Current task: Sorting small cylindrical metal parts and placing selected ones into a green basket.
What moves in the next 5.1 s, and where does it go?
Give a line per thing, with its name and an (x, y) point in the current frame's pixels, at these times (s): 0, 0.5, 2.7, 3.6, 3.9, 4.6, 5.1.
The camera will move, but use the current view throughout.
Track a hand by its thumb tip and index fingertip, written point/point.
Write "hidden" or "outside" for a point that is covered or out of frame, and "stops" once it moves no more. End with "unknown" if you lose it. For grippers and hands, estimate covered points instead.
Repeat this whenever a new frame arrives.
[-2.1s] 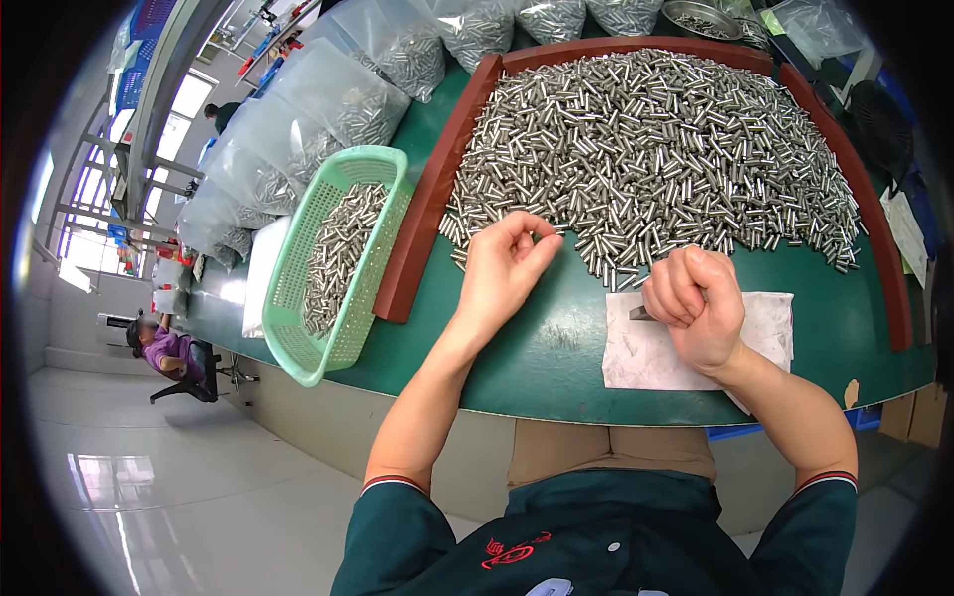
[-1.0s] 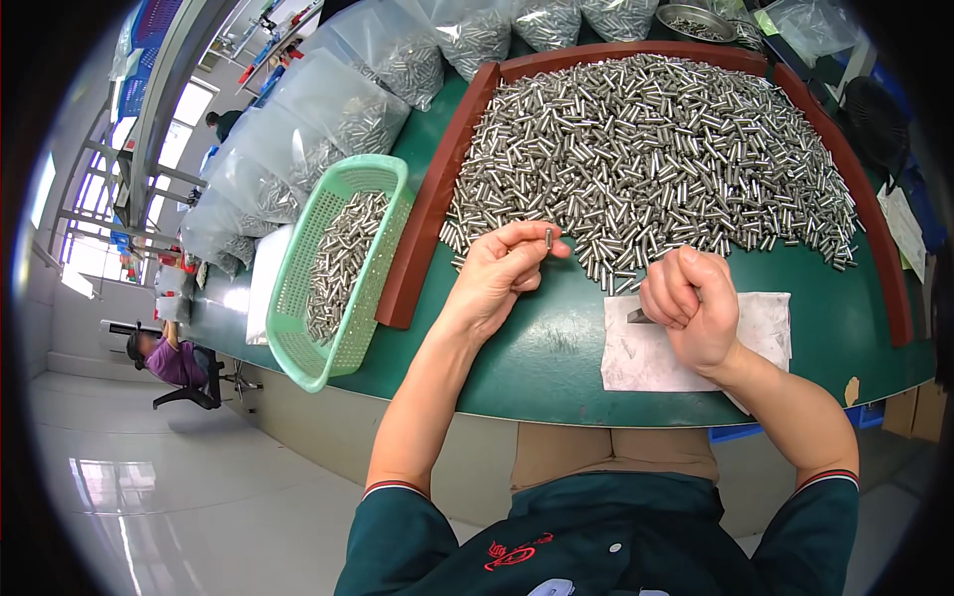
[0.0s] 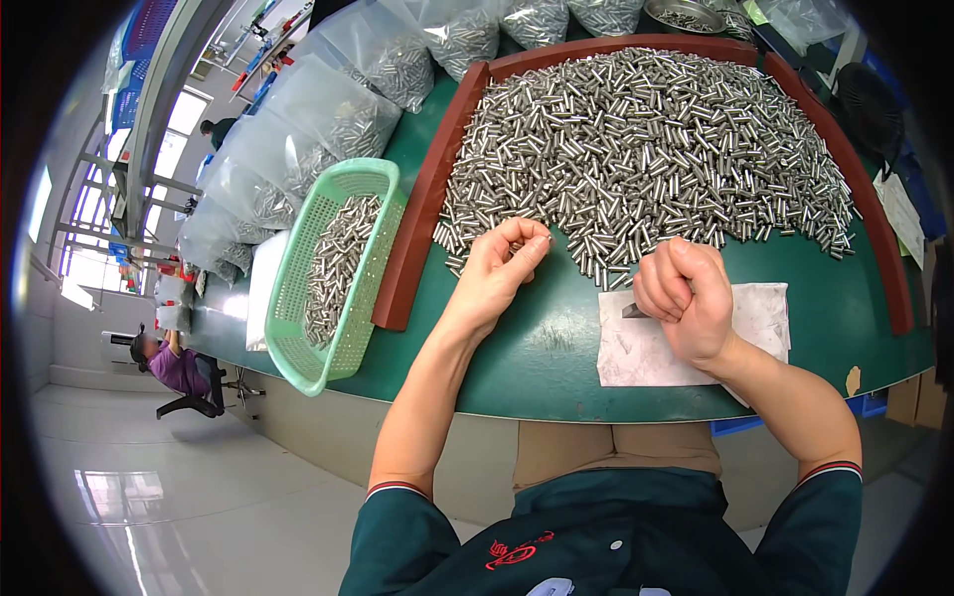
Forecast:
small metal pin: hidden hidden (556, 239) (545, 241) (603, 297) (612, 313) (613, 312)
left hand: (546, 241)/(546, 246) (536, 236)/(546, 244) (548, 245)/(543, 250) (539, 241)/(552, 238) (594, 308)/(586, 300) (597, 317)/(589, 312) (603, 318)/(591, 313)

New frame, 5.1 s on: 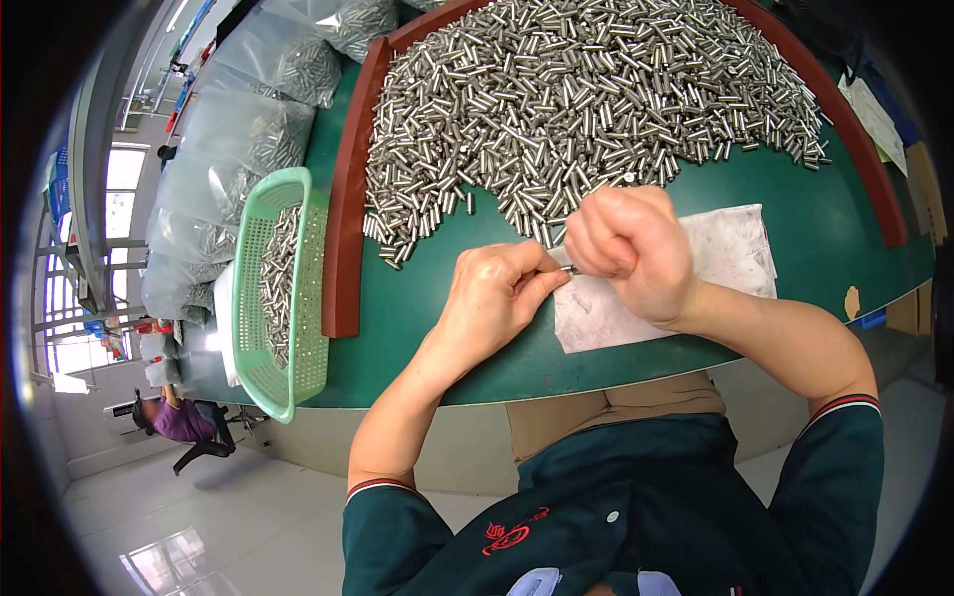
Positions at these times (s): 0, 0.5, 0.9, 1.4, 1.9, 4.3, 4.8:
small metal pin: (565, 268) (486, 220) hidden hidden hidden hidden hidden
left hand: (556, 277)/(541, 274) (472, 218)/(486, 213) (429, 193)/(450, 217) (472, 206)/(463, 215) (455, 203)/(470, 199) (458, 207)/(456, 210) (459, 200)/(455, 193)

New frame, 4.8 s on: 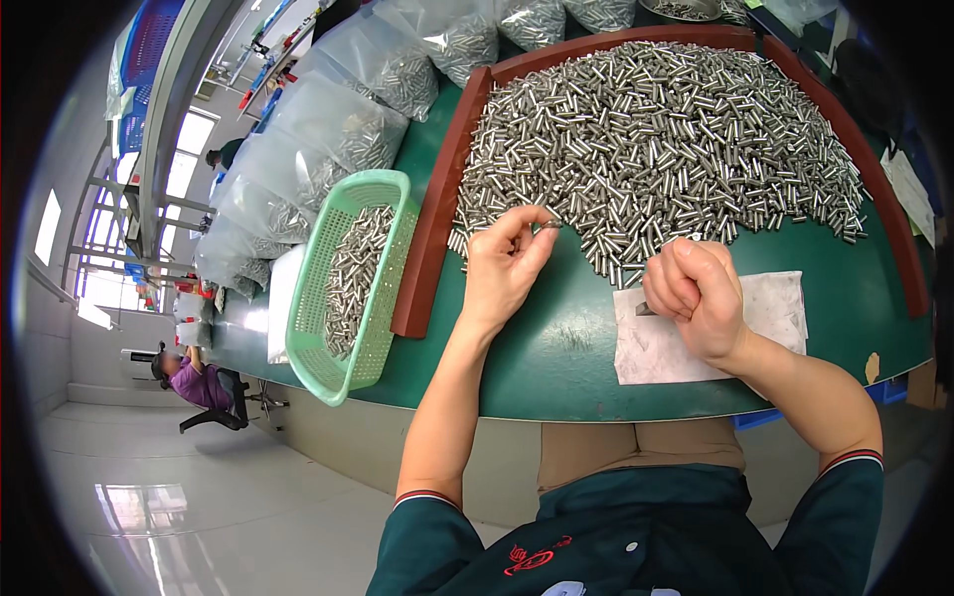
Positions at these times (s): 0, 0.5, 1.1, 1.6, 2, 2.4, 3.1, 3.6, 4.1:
flat metal scraper blade: (645, 308) (648, 313) (659, 308) (661, 305) (656, 309) (662, 312) (670, 304) (663, 305) (657, 307)
small metal pin: (550, 225) (553, 230) (624, 310) (624, 310) (624, 311) (620, 310) (626, 305) (626, 306) (617, 296)
left hand: (545, 234)/(543, 227) (557, 242)/(555, 233) (617, 320)/(610, 308) (621, 320)/(612, 307) (621, 319)/(611, 308) (618, 317)/(610, 307) (614, 315)/(615, 303) stops
right hand: (673, 246)/(696, 302) (674, 250)/(695, 306) (688, 218)/(709, 282) (686, 224)/(707, 288) (676, 252)/(699, 309) (678, 247)/(691, 299) (682, 223)/(705, 285) unknown

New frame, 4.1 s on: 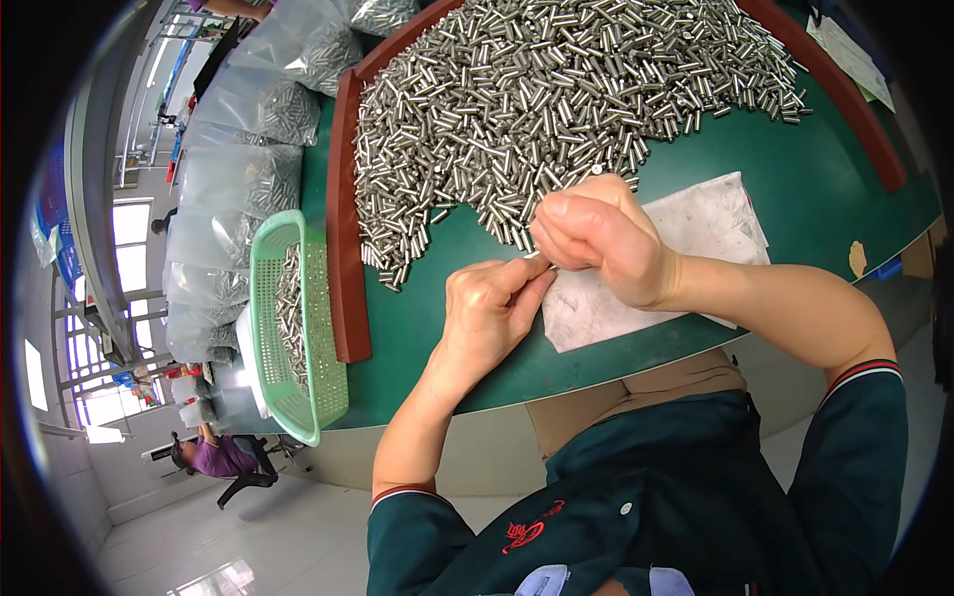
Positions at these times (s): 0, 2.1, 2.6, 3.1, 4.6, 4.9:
small metal pin: hidden (464, 193) (462, 196) (454, 209) hidden hidden
handful of metal pins: hidden (448, 228) (460, 246) (461, 237) hidden hidden
left hand: (543, 277)/(540, 269) (473, 202)/(482, 183) (453, 199)/(482, 182) (428, 194)/(462, 202) (440, 203)/(449, 197) (443, 201)/(456, 194)
right hand: (551, 199)/(605, 249) (572, 170)/(619, 224) stops

